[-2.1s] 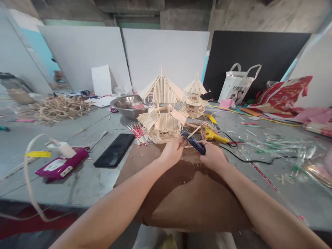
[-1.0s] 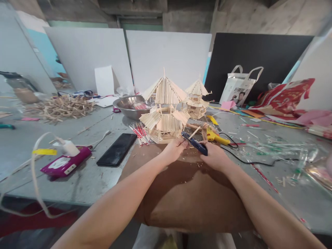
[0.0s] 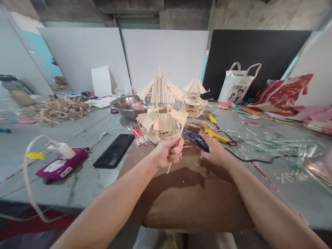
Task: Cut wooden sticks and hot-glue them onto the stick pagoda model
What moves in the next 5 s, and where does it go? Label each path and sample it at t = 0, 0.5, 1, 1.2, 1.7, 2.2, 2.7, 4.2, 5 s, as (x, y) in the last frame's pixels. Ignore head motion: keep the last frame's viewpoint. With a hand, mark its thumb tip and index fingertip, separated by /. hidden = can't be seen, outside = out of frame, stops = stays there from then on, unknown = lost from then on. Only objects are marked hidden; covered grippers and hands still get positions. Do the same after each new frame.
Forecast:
blue pipe cutter: (199, 141) (203, 158) stops
long wooden stick: (179, 138) (191, 143) (189, 148) (188, 149) (188, 145) (195, 146) (191, 148) (174, 155) (174, 154)
left hand: (182, 139)/(181, 149) (188, 146)/(184, 154) (191, 150)/(185, 157) (190, 150)/(184, 157) (186, 146)/(182, 152) (190, 149)/(190, 147) (190, 150)/(189, 153) (150, 101)/(151, 107) (151, 101)/(150, 106)
right hand: (202, 151)/(198, 135) (200, 144)/(200, 132) (194, 149)/(193, 147) (194, 150)/(194, 150) (197, 145)/(196, 148) (199, 141)/(198, 140) (197, 145)/(195, 144) (196, 147)/(193, 148) (196, 147)/(193, 148)

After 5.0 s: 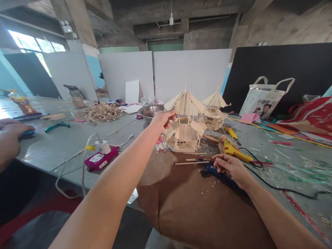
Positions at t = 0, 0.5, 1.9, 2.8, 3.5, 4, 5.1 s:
yellow hot glue gun: (235, 152) (230, 147) (224, 96) (185, 99) (186, 94) (185, 96) (225, 127)
short wooden stick piece: (174, 111) (177, 116) (175, 131) (176, 132) (175, 132) (174, 131) (172, 108)
left hand: (177, 111)/(176, 116) (177, 124)/(176, 130) (176, 137)/(178, 142) (175, 136)/(176, 142) (174, 136)/(176, 142) (173, 136)/(176, 142) (172, 113)/(171, 118)
right hand: (217, 159)/(213, 159) (238, 149)/(236, 148) (217, 106)/(220, 111) (182, 107)/(191, 108) (182, 102)/(193, 104) (182, 105)/(193, 108) (221, 129)/(223, 136)

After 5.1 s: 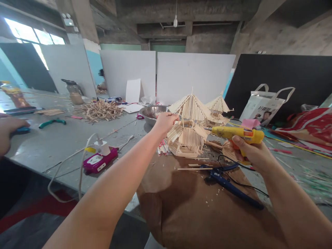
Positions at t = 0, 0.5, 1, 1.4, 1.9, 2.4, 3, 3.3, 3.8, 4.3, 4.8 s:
yellow hot glue gun: (239, 135) (241, 135) (240, 138) (222, 116) (205, 105) (204, 107) (206, 106) (205, 110) stops
right hand: (232, 136)/(233, 144) (234, 137)/(234, 147) (233, 140)/(234, 151) (214, 119)/(213, 125) (196, 108)/(199, 116) (195, 111)/(200, 119) (198, 110)/(199, 114) (197, 115)/(201, 121) (198, 116)/(203, 123) stops

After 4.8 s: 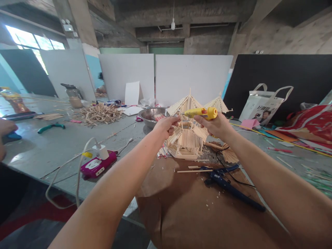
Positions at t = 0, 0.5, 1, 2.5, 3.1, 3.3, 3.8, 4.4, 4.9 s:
yellow hot glue gun: (203, 113) (211, 112) (258, 147) (246, 158) (239, 160) (240, 163) stops
long wooden stick: (195, 171) (195, 171) (195, 171) (198, 169) (196, 158) (195, 159) (195, 160) (179, 131) (174, 133)
left hand: (180, 116)/(180, 121) (178, 116)/(179, 121) (183, 134)/(183, 142) (194, 171)/(192, 171) (196, 161)/(194, 165) (195, 161)/(193, 164) (193, 163)/(190, 165) (181, 134)/(180, 134) (177, 129)/(177, 130)
right hand: (196, 118)/(201, 126) (204, 117)/(203, 122) (240, 149)/(244, 151) (242, 161)/(237, 150) (237, 163)/(234, 154) (238, 163)/(234, 155) (243, 162)/(237, 154) (239, 160)/(233, 155) (238, 161)/(232, 156)

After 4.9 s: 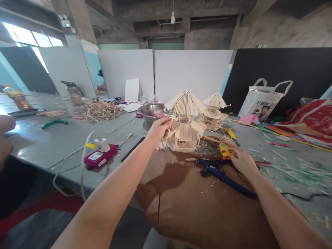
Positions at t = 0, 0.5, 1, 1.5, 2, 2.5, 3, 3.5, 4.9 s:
blue pipe cutter: (220, 174) (220, 174) (220, 174) (220, 174) (218, 172) (226, 152) (225, 143) (225, 147) (207, 156)
long wooden stick: (171, 126) (172, 125) (172, 125) (170, 125) (189, 138) (199, 147) (198, 148) (199, 149) (200, 150)
left hand: (174, 122)/(174, 123) (175, 118)/(176, 121) (176, 114)/(177, 119) (172, 113)/(174, 119) (189, 139)/(190, 145) (199, 150)/(198, 157) (198, 149)/(197, 157) (199, 151)/(198, 158) (199, 153)/(196, 164)
right hand: (233, 153)/(228, 149) (232, 153)/(228, 149) (232, 154)/(228, 149) (234, 151)/(231, 146) (223, 182)/(228, 180) (229, 162)/(232, 162) (225, 152)/(226, 158) (217, 163)/(208, 153) (211, 165)/(208, 153)

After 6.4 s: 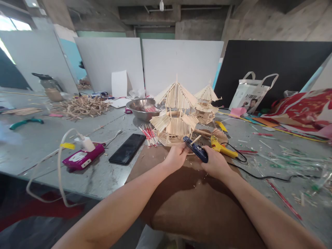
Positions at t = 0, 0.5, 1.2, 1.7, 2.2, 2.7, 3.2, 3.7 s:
long wooden stick: (190, 144) (193, 148) (191, 145) (193, 147) (190, 144) (193, 150) (191, 144) (193, 149)
left hand: (191, 147)/(193, 153) (192, 152)/(189, 160) (193, 148)/(193, 154) (192, 150)/(190, 159) (192, 147)/(194, 152) (191, 154)/(190, 162) (191, 147)/(193, 152) (192, 153)/(190, 160)

